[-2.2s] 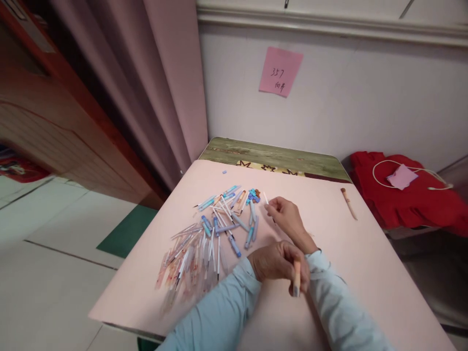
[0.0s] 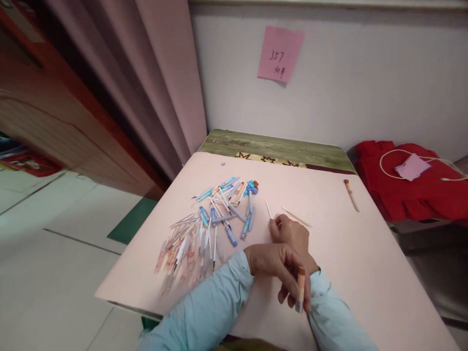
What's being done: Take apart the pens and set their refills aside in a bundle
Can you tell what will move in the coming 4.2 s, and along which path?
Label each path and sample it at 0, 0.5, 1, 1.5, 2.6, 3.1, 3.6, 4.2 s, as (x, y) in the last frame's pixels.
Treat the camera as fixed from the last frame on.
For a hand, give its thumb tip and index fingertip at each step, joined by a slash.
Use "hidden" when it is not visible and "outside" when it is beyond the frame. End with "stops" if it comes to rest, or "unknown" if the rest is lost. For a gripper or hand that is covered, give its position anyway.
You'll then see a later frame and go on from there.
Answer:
orange patterned pen barrel: (301, 290) (296, 280) (237, 240) (194, 196) (271, 228) (273, 224) (300, 209) (288, 219)
white pen refill: (269, 212) (253, 235) hidden hidden hidden hidden hidden hidden
left hand: (304, 297)/(306, 298) (304, 288)/(300, 288) (247, 237)/(244, 238) (199, 198)/(200, 198) (186, 205)/(184, 206) (197, 207)/(194, 209) (196, 206)/(193, 208) (229, 199)/(225, 203)
right hand: (274, 221)/(276, 226) (254, 235)/(257, 238) (255, 235)/(254, 231) (253, 236)/(247, 230) (276, 230)/(277, 227) (277, 218)/(271, 218) (302, 206)/(299, 207) (293, 216)/(279, 215)

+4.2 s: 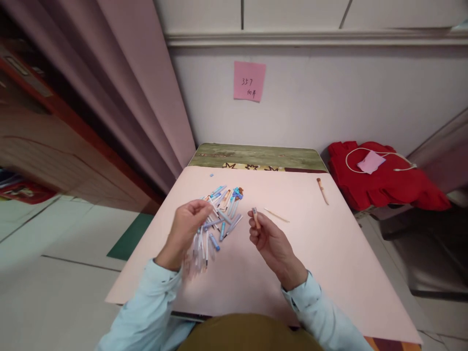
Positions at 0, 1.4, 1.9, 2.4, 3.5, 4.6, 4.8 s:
orange patterned pen barrel: (255, 217) (249, 226) (247, 226) (245, 227) (244, 234) (247, 232) (247, 230)
left hand: (211, 208)/(209, 211) (235, 211)/(235, 210) (237, 216)/(238, 215) (235, 219)/(240, 217) (240, 234)/(244, 230) (186, 220)/(182, 218) (186, 220)/(184, 218)
right hand: (257, 215)/(250, 215) (252, 233)/(249, 229) (250, 232)/(247, 230) (248, 233)/(245, 231) (247, 238)/(241, 234) (248, 235)/(247, 232) (248, 235)/(247, 232)

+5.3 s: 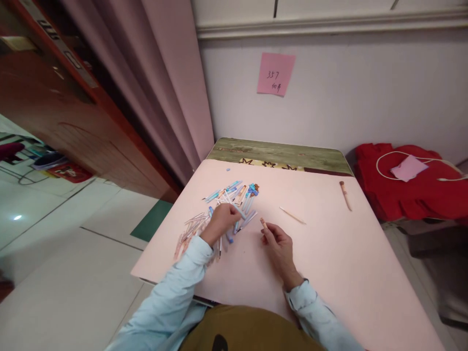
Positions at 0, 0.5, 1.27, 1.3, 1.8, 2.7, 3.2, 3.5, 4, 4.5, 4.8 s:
left hand: (237, 216)/(236, 219) (252, 230)/(252, 231) (216, 205)/(214, 205) (216, 205)/(214, 205) (248, 218)/(244, 217) (259, 223)/(260, 223) (265, 222)/(261, 223) (263, 219)/(261, 221) (265, 231)/(263, 227) (223, 224)/(222, 225) (226, 228)/(226, 229)

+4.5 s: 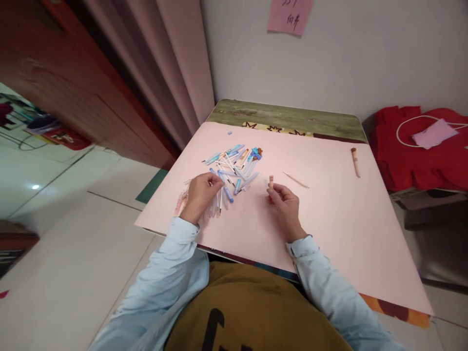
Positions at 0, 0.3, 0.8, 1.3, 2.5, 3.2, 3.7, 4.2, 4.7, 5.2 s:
orange patterned pen barrel: (271, 183) (269, 184) (269, 183) (269, 183) (267, 183) (267, 183) (269, 183) (271, 183) (268, 187) (259, 192)
left hand: (220, 182)/(219, 183) (223, 186)/(224, 187) (236, 188)/(234, 190) (231, 181)/(229, 185) (199, 170)/(200, 170) (204, 175)/(204, 172) (205, 175)/(205, 172) (259, 179)/(256, 179) (265, 181)/(263, 180) (264, 185)/(262, 187)
right hand: (269, 189)/(269, 186) (268, 191)/(267, 188) (268, 191)/(267, 188) (269, 191)/(267, 188) (265, 191)/(265, 189) (265, 190)/(265, 188) (269, 189)/(267, 187) (273, 189)/(266, 186) (270, 193)/(264, 188) (277, 196)/(275, 196)

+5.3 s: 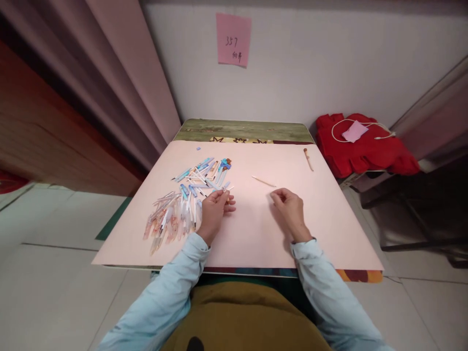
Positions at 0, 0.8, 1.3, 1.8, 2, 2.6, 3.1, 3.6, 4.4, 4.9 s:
orange patterned pen barrel: (225, 198) (231, 196) (229, 196) (233, 197) (235, 197) (233, 198) (230, 195) (235, 197) (239, 201) (230, 189)
slim beige pen tube: (265, 181) (265, 181) (265, 181) (265, 181) (264, 181) (262, 181) (261, 181) (254, 192) (255, 194) (244, 190)
left hand: (231, 192)/(230, 195) (235, 202)/(233, 198) (234, 201)/(231, 198) (236, 203)/(235, 201) (236, 203)/(236, 201) (235, 203)/(235, 200) (234, 201)/(231, 198) (237, 203)/(236, 201) (239, 205)/(240, 201) (229, 182)/(230, 186)
right hand: (270, 195)/(269, 198) (274, 197)/(273, 196) (269, 202)/(269, 204) (242, 192)/(244, 192) (238, 190)/(237, 190) (244, 188)/(237, 185) (264, 182)/(265, 182) (260, 193)/(259, 193) (259, 193)/(256, 192) (249, 194)/(248, 193)

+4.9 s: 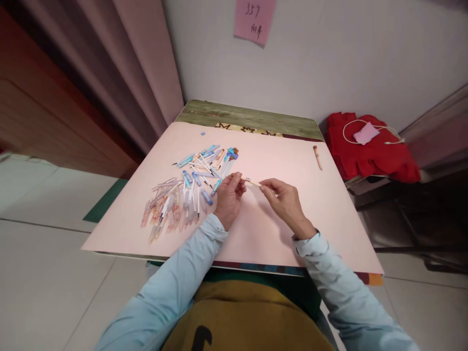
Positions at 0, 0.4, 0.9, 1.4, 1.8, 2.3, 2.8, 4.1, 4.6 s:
orange patterned pen barrel: (241, 180) (242, 163) (244, 162) (244, 161) (243, 161) (247, 162) (250, 162) (247, 160) (256, 155)
slim beige pen tube: (254, 183) (260, 163) (267, 160) (267, 162) (262, 162) (262, 163) (262, 164) (260, 165) (267, 158)
left hand: (241, 173)/(240, 177) (249, 160)/(247, 164) (251, 160)/(248, 163) (250, 161)/(249, 163) (249, 160)/(248, 163) (250, 163)/(247, 160) (254, 165)/(249, 161) (256, 165)/(256, 169) (228, 152)/(230, 153)
right hand: (262, 188)/(259, 187) (264, 169)/(260, 169) (264, 172)/(264, 169) (262, 172)/(264, 169) (263, 171)/(262, 176) (261, 174)/(263, 178) (261, 174)/(262, 181) (256, 176)/(254, 179) (262, 170)/(256, 175)

